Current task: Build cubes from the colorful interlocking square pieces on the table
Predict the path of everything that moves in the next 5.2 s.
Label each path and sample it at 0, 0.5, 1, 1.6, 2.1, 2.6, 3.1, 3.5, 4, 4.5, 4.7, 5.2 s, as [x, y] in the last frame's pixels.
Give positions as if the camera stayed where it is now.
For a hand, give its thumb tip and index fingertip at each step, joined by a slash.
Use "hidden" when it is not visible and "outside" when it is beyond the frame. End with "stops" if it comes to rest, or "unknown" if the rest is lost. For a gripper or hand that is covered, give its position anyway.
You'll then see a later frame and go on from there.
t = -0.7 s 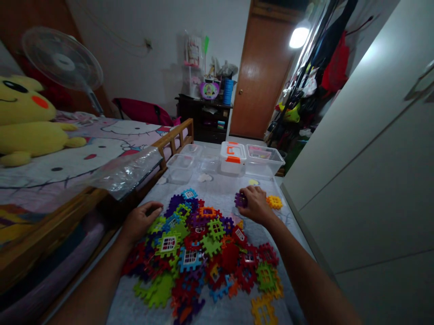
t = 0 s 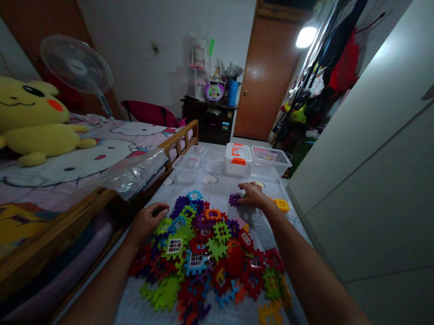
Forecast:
red square piece with white window: [245, 238] [245, 238] [245, 238] [247, 236] [260, 225] [262, 230] [262, 230] [262, 230] [262, 233] [261, 230] [262, 229] [249, 210]
red square piece with white window: [256, 262] [256, 262] [256, 262] [256, 262] [256, 262] [256, 260] [265, 239] [262, 231] [261, 230] [261, 228] [261, 228] [249, 209]
right hand: [239, 201]/[237, 189] [236, 205]/[233, 196] [259, 227]/[254, 215] [250, 243]/[249, 230] [258, 235]/[256, 224] [259, 269]/[255, 246] [269, 241]/[271, 240] [264, 236]/[264, 232] [263, 243]/[260, 228] [260, 237]/[260, 225] [260, 238]/[260, 224] [248, 217]/[248, 206]

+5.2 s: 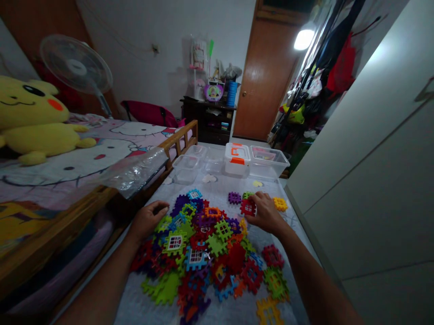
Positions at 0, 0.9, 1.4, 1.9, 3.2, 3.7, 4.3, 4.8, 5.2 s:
red square piece with white window: [248, 208] [219, 196] stops
red square piece with white window: [248, 207] [219, 195] stops
red lattice square piece: [273, 256] [273, 256] [273, 256] [273, 256] [268, 252] [264, 234] stops
red square piece: [252, 275] [252, 275] [252, 275] [252, 275] [252, 275] [252, 275] [256, 271] [260, 232] [263, 235]
right hand: [247, 215]/[247, 204] [219, 203]/[222, 195] [239, 190]/[239, 179] [276, 251]/[272, 241] [268, 259]/[266, 248] [263, 239]/[261, 227] [256, 277]/[253, 262] [259, 237]/[259, 228] [271, 304]/[269, 240]

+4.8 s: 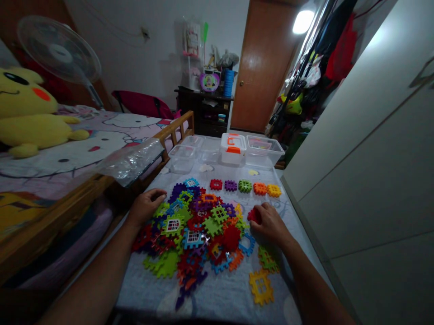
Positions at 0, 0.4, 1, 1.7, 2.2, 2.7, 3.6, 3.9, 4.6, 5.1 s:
red lattice square piece: [257, 219] [257, 219] [257, 219] [257, 219] [257, 219] [256, 217] [226, 184] [215, 182] stops
red square piece: [254, 216] [257, 217] [257, 217] [257, 217] [257, 217] [256, 216] [226, 182] [215, 180] stops
yellow square window piece: [261, 286] [261, 287] [256, 252] [248, 251] stops
green square window piece: [267, 258] [267, 258] [268, 249] [273, 232] hidden hidden hidden hidden hidden hidden
left hand: [167, 196]/[166, 196] [167, 197]/[166, 196] [167, 197]/[166, 196] [167, 197]/[166, 196] [166, 197]/[166, 195] [167, 196]/[166, 195] [167, 196]/[167, 196] [167, 196]/[167, 196] [169, 194]/[169, 194] [193, 184]/[193, 182]
right hand: [253, 220]/[253, 212] [262, 274]/[262, 222] [261, 263]/[260, 237] [268, 237]/[270, 225] [258, 222]/[260, 211] [255, 223]/[259, 216] [224, 190]/[227, 181] [215, 188]/[217, 179] [235, 192]/[233, 180] [253, 209]/[250, 204]

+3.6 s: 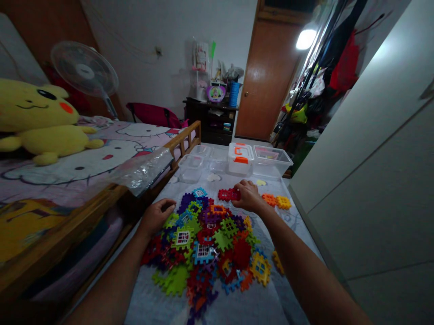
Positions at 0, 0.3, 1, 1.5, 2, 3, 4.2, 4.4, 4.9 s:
red lattice square piece: [235, 195] [224, 192] [225, 194] [225, 194] [225, 194] hidden hidden hidden hidden
red square piece: [235, 193] [224, 191] stops
yellow square window piece: [260, 268] [260, 268] [260, 268] [260, 268] [260, 268] [260, 268] [260, 268] [266, 282] [278, 304]
light blue square piece with white window: [199, 192] [199, 192] [199, 192] [199, 192] [202, 196] [206, 194] [212, 209] [222, 210] [244, 222]
left hand: [177, 206]/[176, 206] [177, 206]/[176, 206] [179, 205]/[178, 204] [202, 194]/[202, 192] [205, 199]/[200, 201] [208, 200]/[213, 192] [210, 291]/[224, 266] [208, 288]/[222, 266] [212, 271]/[220, 253]
right hand: [233, 202]/[236, 192] [223, 199]/[226, 189] [244, 203]/[242, 191] [263, 222]/[260, 216] [261, 223]/[258, 218] [226, 223]/[224, 204] [211, 218]/[208, 208] [223, 219]/[217, 207] [244, 230]/[235, 224]

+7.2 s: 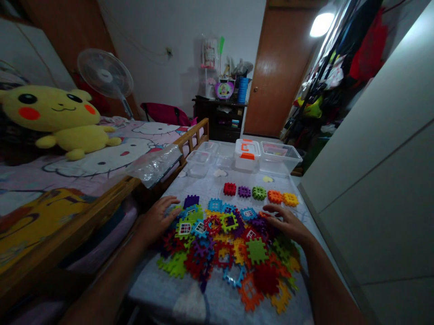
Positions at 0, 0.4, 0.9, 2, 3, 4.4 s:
light blue square piece with white window: [248, 214] [248, 214] [248, 214] [249, 214] [257, 208] [250, 207]
orange square frame piece: [266, 215] [271, 214] [278, 213] [282, 218] stops
right hand: [267, 219]/[264, 210] [266, 215]/[263, 215] [276, 212]/[269, 210] [251, 224]/[249, 211] [261, 208]/[260, 201] [263, 213]/[262, 204]

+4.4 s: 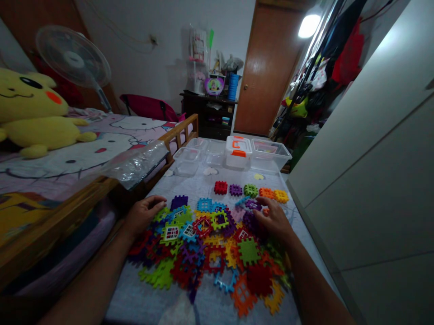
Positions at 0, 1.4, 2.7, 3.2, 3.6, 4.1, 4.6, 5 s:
purple square piece: [253, 206] [256, 218] [235, 187] stops
right hand: [255, 212]/[254, 202] [255, 225]/[253, 216] [235, 195]/[233, 181] [235, 195]/[233, 181] [248, 192]/[245, 182] [240, 195]/[234, 178] [245, 200]/[239, 191] [246, 214]/[239, 203]

